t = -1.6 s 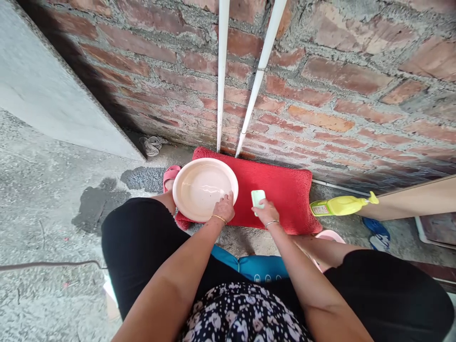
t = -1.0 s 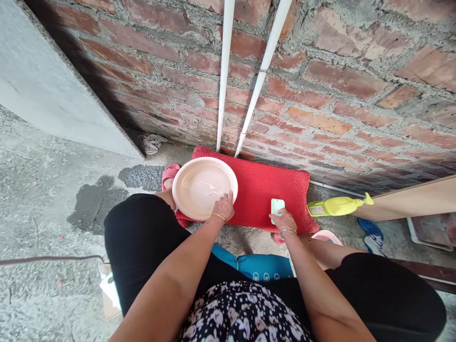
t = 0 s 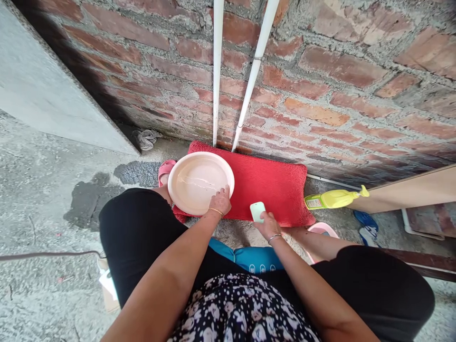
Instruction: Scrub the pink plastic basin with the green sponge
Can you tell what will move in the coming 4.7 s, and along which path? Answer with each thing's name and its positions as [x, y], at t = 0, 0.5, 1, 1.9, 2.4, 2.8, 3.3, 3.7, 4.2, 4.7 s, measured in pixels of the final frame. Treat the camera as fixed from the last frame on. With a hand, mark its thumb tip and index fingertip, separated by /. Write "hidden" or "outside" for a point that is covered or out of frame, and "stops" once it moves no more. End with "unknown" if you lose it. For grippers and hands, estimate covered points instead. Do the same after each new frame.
green sponge: [258, 212] [276, 214] [269, 206] [280, 204] [291, 211] [282, 207] [257, 202] [273, 203] [273, 201] [261, 199]
right hand: [255, 222]/[261, 218] [271, 223]/[277, 220] [264, 216]/[269, 213] [273, 211]/[281, 211] [281, 215]/[290, 216] [272, 213]/[279, 212] [255, 210]/[262, 206] [267, 210]/[274, 209] [266, 208]/[274, 208] [256, 206]/[263, 205]

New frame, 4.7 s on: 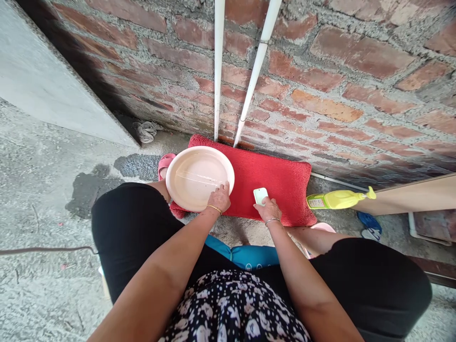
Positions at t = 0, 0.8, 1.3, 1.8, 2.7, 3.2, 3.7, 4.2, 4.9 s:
green sponge: [261, 197] [272, 197] [263, 188] [291, 201] [295, 201] [237, 199] [255, 202] [249, 208] [260, 212]
right hand: [256, 204]/[263, 203] [264, 203]/[271, 204] [256, 195]/[263, 195] [281, 203]/[288, 207] [286, 203]/[292, 208] [234, 209]/[241, 204] [249, 210]/[256, 210] [245, 219]/[251, 214] [257, 224]/[262, 218]

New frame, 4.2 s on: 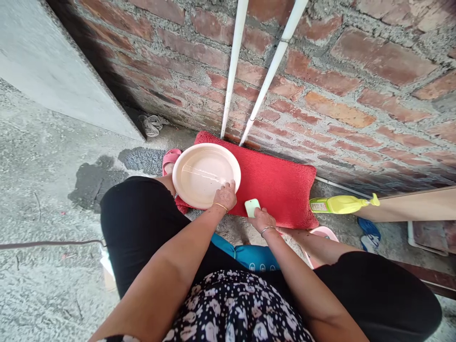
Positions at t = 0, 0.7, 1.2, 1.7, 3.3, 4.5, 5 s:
green sponge: [252, 208] [263, 212] [250, 188] [283, 198] [285, 200] [267, 176] [278, 177]
right hand: [248, 218]/[255, 214] [260, 224]/[265, 218] [247, 198]/[253, 195] [275, 204]/[281, 205] [276, 204]/[282, 208] [261, 183]/[267, 182] [271, 183]/[278, 182]

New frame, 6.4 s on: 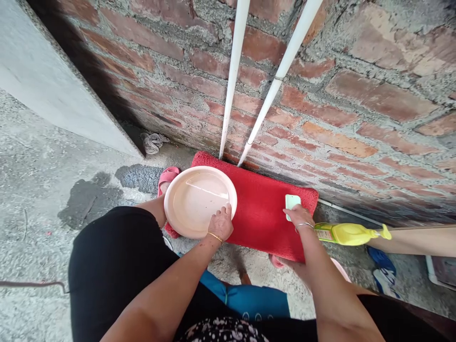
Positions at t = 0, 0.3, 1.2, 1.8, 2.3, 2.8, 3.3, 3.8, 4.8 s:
green sponge: [293, 203] [249, 179] [264, 180] [290, 186] [280, 193] [263, 200] [236, 204] [251, 215] [240, 229]
left hand: [226, 219]/[228, 205] [226, 220]/[228, 205] [226, 220]/[228, 205] [225, 219]/[228, 204] [226, 219]/[228, 204] [227, 220]/[229, 204] [220, 230]/[226, 211] [226, 237]/[223, 220] [220, 238]/[218, 228]
right hand: [284, 209]/[292, 210] [244, 188]/[250, 184] [258, 188]/[265, 187] [284, 192]/[290, 193] [273, 200]/[279, 202] [256, 207]/[263, 207] [229, 212]/[234, 211] [243, 223]/[251, 221] [235, 243]/[242, 235]

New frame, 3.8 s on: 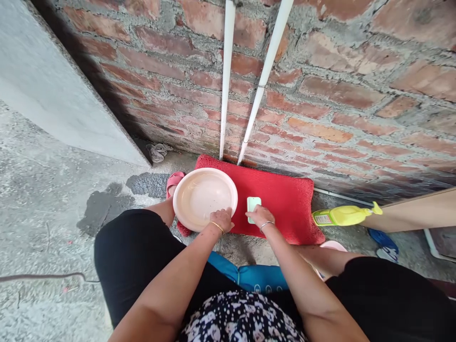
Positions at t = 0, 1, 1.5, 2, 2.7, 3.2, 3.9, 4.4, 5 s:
green sponge: [254, 205] [245, 219] [274, 228] [282, 227] [293, 227] [279, 220] [311, 230] [311, 227] [310, 224]
left hand: [234, 225]/[230, 212] [228, 227]/[226, 220] [222, 231]/[222, 226] [226, 228]/[224, 223] [230, 221]/[228, 217] stops
right hand: [247, 213]/[254, 211] [242, 231]/[248, 225] [271, 240]/[277, 235] unknown

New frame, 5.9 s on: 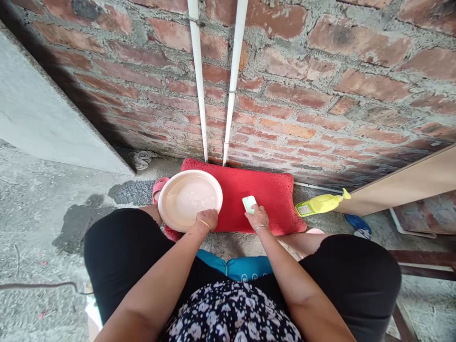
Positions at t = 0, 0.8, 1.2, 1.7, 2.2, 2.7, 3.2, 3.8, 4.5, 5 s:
green sponge: [249, 204] [257, 206] [275, 206] [285, 210] [245, 204] [238, 203] [261, 204] [267, 201] [266, 195] [240, 186]
left hand: [217, 220]/[214, 215] [216, 218]/[215, 215] [217, 218]/[215, 214] [217, 218]/[215, 214] [218, 219]/[216, 215] [218, 214]/[217, 204] stops
right hand: [247, 213]/[252, 208] [254, 214]/[259, 210] [268, 211]/[275, 210] [277, 214]/[285, 215] [246, 213]/[250, 208] [236, 212]/[240, 207] [255, 209]/[261, 209] [260, 206]/[267, 206] [258, 199]/[265, 198] [238, 194]/[242, 191]

